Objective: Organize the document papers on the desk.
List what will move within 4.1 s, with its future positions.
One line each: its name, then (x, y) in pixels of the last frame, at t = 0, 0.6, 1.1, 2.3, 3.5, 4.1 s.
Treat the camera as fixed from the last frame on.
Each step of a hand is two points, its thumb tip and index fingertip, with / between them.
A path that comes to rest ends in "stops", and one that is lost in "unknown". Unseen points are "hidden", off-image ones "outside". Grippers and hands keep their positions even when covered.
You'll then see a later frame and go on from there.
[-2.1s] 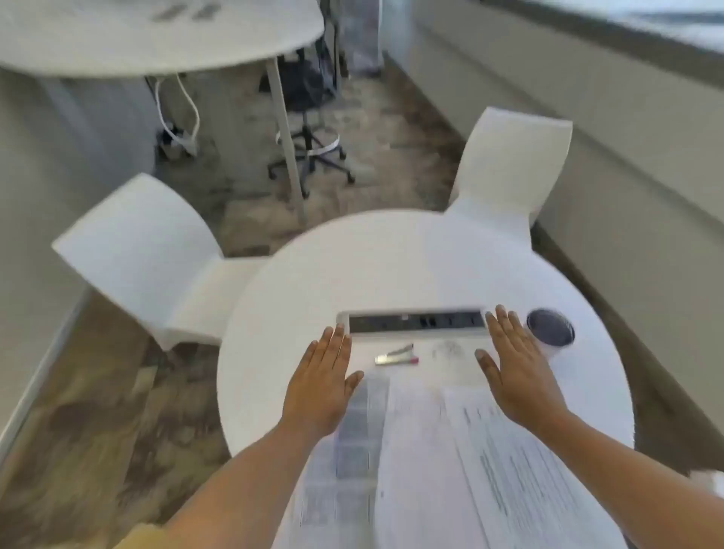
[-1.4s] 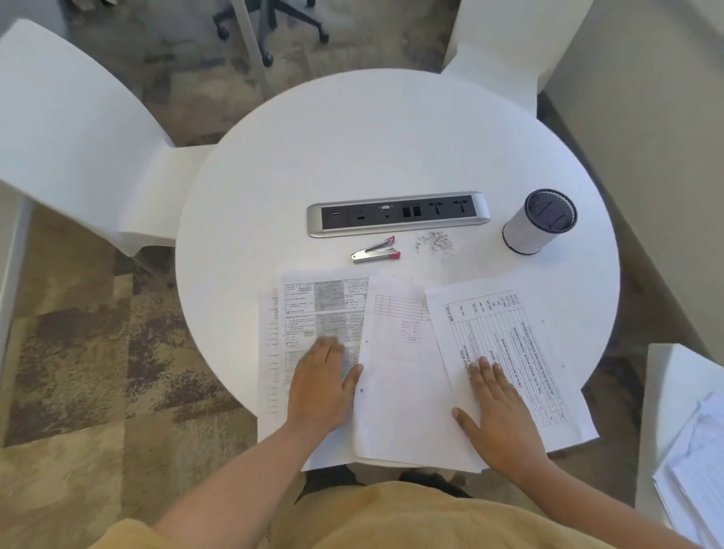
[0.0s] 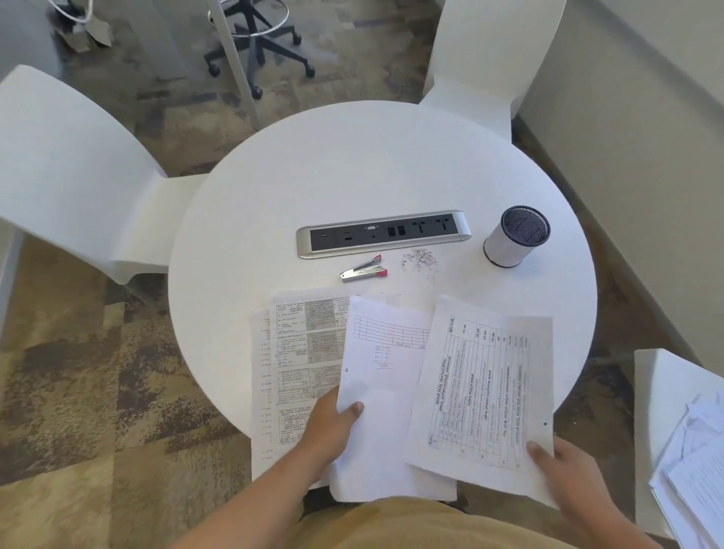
sheet with sideways printed table: (484, 396) (429, 379) (423, 371) (482, 387) (465, 374) (466, 376)
mostly blank sheet with small table: (382, 398) (346, 368) hidden hidden hidden hidden
printed form with grey blocks: (308, 374) (308, 374) (308, 374) (324, 376) (335, 395) (337, 392)
left hand: (359, 398)/(363, 384) (381, 387)/(383, 376) (359, 351)/(382, 355) (302, 329)/(266, 300) (299, 332)/(293, 326) (304, 337)/(297, 333)
right hand: (532, 443)/(523, 445) (484, 410)/(475, 424) (460, 425)/(472, 404) (511, 424)/(511, 420) (501, 409)/(492, 406) (506, 404)/(501, 403)

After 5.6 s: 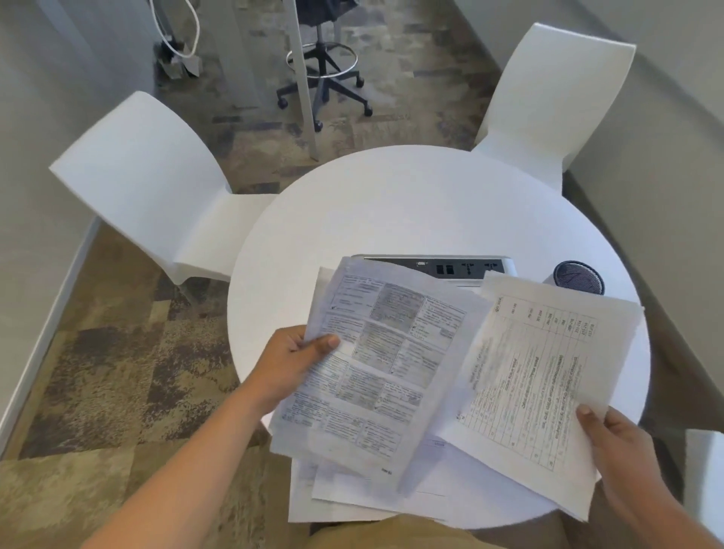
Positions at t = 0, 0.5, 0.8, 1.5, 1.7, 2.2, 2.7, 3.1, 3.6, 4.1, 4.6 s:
printed form with grey blocks: (379, 368) (442, 374) (443, 393) (458, 399) (454, 396) (460, 419) (483, 351) (472, 363) (496, 392) (521, 402) (521, 407)
sheet with columns of numbers: (396, 481) (396, 481) (396, 481) (396, 481) (396, 481) (396, 481) (396, 481) (396, 481) (396, 481) (396, 481) (386, 416)
left hand: (341, 332)/(337, 345) (396, 327)/(389, 322) (407, 350)/(402, 344) (391, 328)/(390, 325) (411, 333)/(416, 327) (403, 351)/(406, 340) (425, 349)/(435, 332) (423, 357)/(429, 349) (378, 350)/(355, 337) (369, 385)/(332, 368) (369, 383)/(330, 372)
right hand: (578, 408)/(566, 406) (490, 387)/(482, 387) (534, 363)/(498, 369) (509, 388)/(502, 376) (496, 391)/(487, 371) (499, 387)/(488, 381) (508, 364)/(503, 351) (491, 379)/(498, 359) (536, 398)/(529, 397) (556, 418)/(550, 421) (553, 440)/(547, 431)

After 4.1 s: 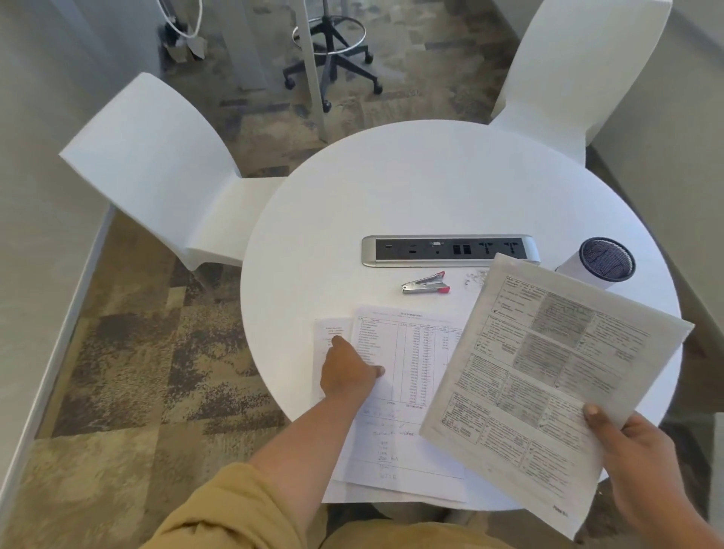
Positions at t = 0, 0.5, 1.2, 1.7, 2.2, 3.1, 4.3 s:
printed form with grey blocks: (545, 385) (545, 390) (548, 388) (553, 348) hidden hidden hidden
sheet with columns of numbers: (405, 402) (403, 399) (397, 394) (387, 342) (459, 359) (515, 374) hidden
printed exam question sheet: (325, 374) (325, 374) (325, 374) (325, 374) (325, 374) (368, 403) (476, 389)
left hand: (384, 368)/(347, 351) (385, 366)/(345, 355) (366, 352)/(362, 366) (340, 276)/(343, 281) (414, 310)/(400, 293) (321, 412)/(313, 428) (405, 314)/(407, 318)
right hand: (584, 401)/(576, 404) (582, 425)/(572, 415) (581, 410)/(577, 414) (571, 362)/(565, 361) (547, 331)/(509, 334) (562, 373)/(554, 373) (530, 348)/(506, 363)

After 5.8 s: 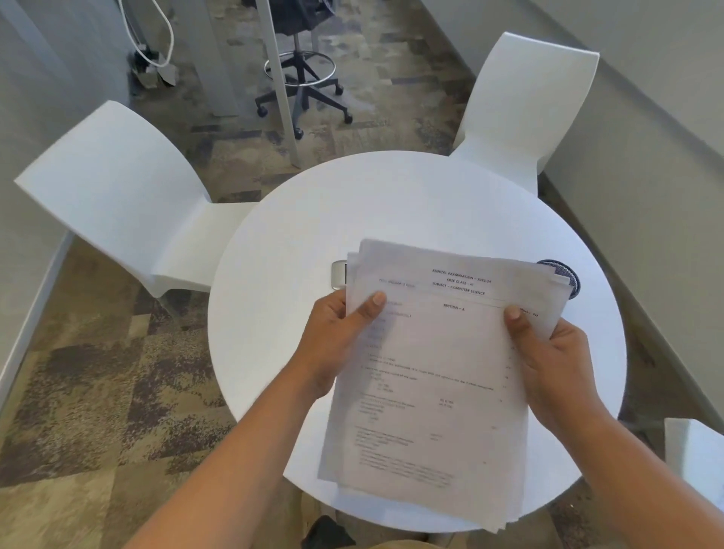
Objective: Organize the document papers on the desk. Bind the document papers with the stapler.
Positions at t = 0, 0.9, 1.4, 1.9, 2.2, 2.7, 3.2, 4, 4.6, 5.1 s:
printed exam question sheet: (436, 379) (417, 354) (424, 337) (429, 339) (423, 332) (407, 328) (369, 373) (358, 387) stops
small silver and pink stapler: (395, 300) (395, 300) (395, 300) (395, 300) (395, 300) (395, 300) (398, 295) (402, 288) (412, 341) (384, 308)
left hand: (385, 295)/(394, 298) (340, 303)/(383, 316) (371, 277)/(402, 296) (398, 325)/(399, 307) (388, 326)/(388, 312) (373, 333)/(374, 319) (327, 308)/(335, 317) (325, 334)/(333, 343) (317, 333)/(319, 330) (324, 331)/(322, 327)
right hand: (513, 308)/(494, 318) (467, 354)/(466, 342) (464, 346)/(470, 328) (460, 352)/(465, 320) (450, 350)/(458, 319) (442, 349)/(441, 333) (418, 325)/(412, 341) (404, 295)/(397, 278) (407, 295)/(381, 328) (372, 312)/(378, 318)

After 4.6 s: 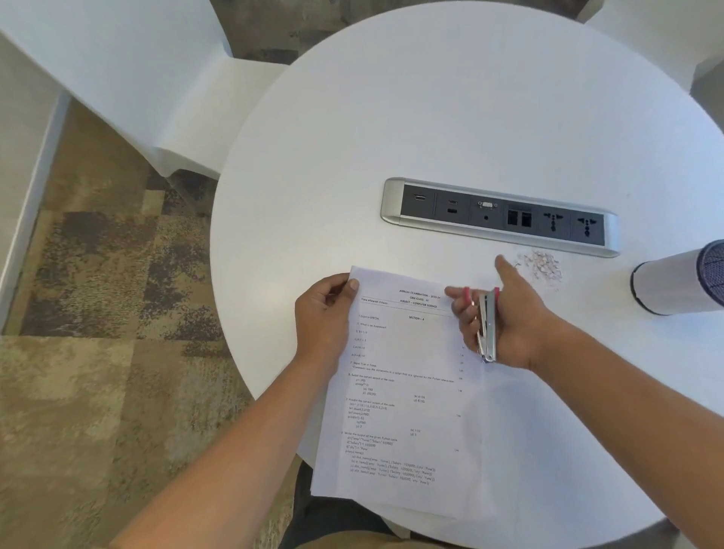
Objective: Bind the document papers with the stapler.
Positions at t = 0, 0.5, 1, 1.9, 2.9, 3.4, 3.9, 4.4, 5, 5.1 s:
printed exam question sheet: (405, 391) (405, 396) (408, 406) (402, 406) (400, 410) (396, 403) (390, 391) hidden hidden hidden
small silver and pink stapler: (485, 323) (460, 273) (431, 277) (423, 284) (450, 251) (452, 249) (459, 255) hidden hidden hidden
left hand: (353, 282)/(356, 277) (363, 283)/(361, 278) (383, 285)/(382, 282) (390, 288)/(384, 290) (366, 306)/(370, 302) (361, 305)/(365, 302) (374, 296)/(392, 273) unknown
right hand: (494, 255)/(444, 293) (442, 277)/(445, 283) (404, 298)/(404, 266) (396, 301)/(404, 281) (459, 263)/(458, 236) (469, 264)/(472, 237) (476, 329)/(468, 325) unknown

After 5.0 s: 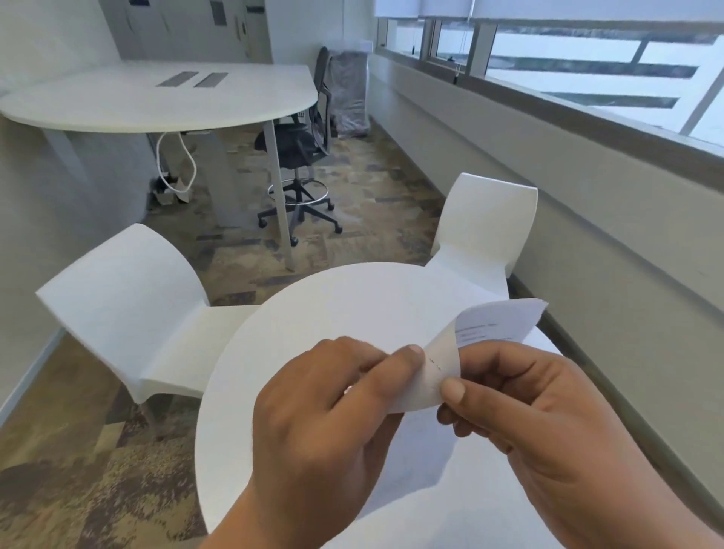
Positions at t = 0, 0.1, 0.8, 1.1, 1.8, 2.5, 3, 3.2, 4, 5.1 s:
printed exam question sheet: (436, 385) (447, 390) (468, 394) (461, 399) (455, 400) (405, 423) (410, 409) (407, 407) (355, 444) (294, 462)
left hand: (403, 359)/(401, 344) (414, 364)/(414, 351) (419, 394)/(453, 373) (418, 397)/(431, 407) (407, 402)/(431, 391) (375, 331)/(386, 320) (375, 323)/(404, 325) (387, 318)/(401, 321) (278, 386)/(297, 389) (269, 523)/(253, 467)
right hand: (442, 400)/(424, 391) (455, 409)/(438, 399) (478, 434)/(452, 431) (467, 449)/(442, 445) (473, 475)/(441, 460) (556, 531)/(461, 403) (560, 511)/(477, 400) (548, 492)/(476, 397) (408, 451)/(400, 433) (332, 514)/(339, 463)

